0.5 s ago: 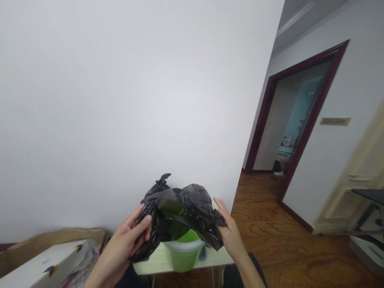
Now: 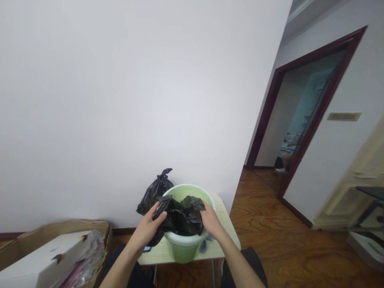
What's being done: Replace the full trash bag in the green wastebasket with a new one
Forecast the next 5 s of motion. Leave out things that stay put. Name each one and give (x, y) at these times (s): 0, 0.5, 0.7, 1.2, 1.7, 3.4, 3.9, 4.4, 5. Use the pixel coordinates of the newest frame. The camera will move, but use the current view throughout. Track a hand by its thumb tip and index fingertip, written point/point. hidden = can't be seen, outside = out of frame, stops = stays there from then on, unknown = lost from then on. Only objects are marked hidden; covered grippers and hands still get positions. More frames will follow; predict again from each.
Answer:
open black trash bag: (181, 218) (187, 210) (188, 212) (187, 202) (191, 200) (186, 204) (188, 206) (187, 202) (184, 206)
right hand: (197, 202)/(192, 201) (218, 194)/(217, 189) (225, 204)/(220, 195) (225, 187)/(225, 191) (231, 188)/(228, 189) (219, 194)/(215, 211) (220, 192)/(217, 208) (215, 190)/(212, 205) (204, 193)/(203, 194)

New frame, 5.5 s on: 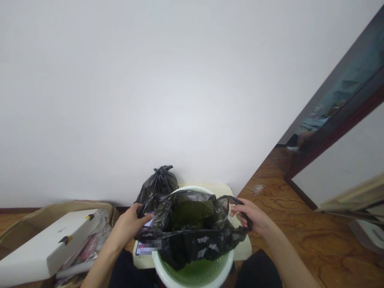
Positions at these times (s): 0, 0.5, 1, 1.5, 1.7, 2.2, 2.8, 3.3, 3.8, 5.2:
open black trash bag: (191, 230) (195, 234) (194, 232) (191, 229) (191, 226) (190, 220) (192, 220) (193, 226) (192, 231) (194, 242)
left hand: (151, 213)/(144, 211) (164, 202)/(165, 191) (169, 199)/(170, 195) (172, 190)/(171, 196) (172, 187)/(170, 196) (172, 195)/(171, 201) (173, 228)/(174, 214) (163, 253)/(167, 249) (159, 276)/(164, 268) outside
right hand: (233, 207)/(233, 206) (224, 208)/(215, 191) (220, 200)/(217, 201) (215, 192)/(218, 197) (215, 192)/(218, 196) (215, 196)/(216, 201) (213, 221)/(211, 210) (229, 235)/(226, 237) (235, 246)/(232, 243) (235, 281)/(236, 266)

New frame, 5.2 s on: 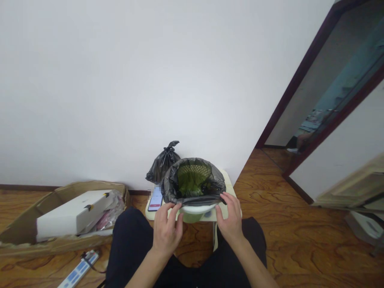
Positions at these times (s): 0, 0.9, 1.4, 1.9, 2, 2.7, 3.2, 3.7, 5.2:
left hand: (179, 214)/(181, 205) (180, 214)/(184, 214) (164, 199)/(162, 198) (165, 179)/(167, 183) (168, 182)/(168, 184) (160, 184)/(158, 182) (167, 178)/(170, 182) (163, 188)/(163, 186) (161, 183)/(170, 178)
right hand: (220, 205)/(221, 195) (218, 211)/(215, 209) (224, 209)/(224, 203) (223, 187)/(219, 186) (220, 188)/(218, 187) (226, 190)/(223, 189) (225, 185)/(222, 185) (230, 193)/(228, 194) (224, 193)/(217, 189)

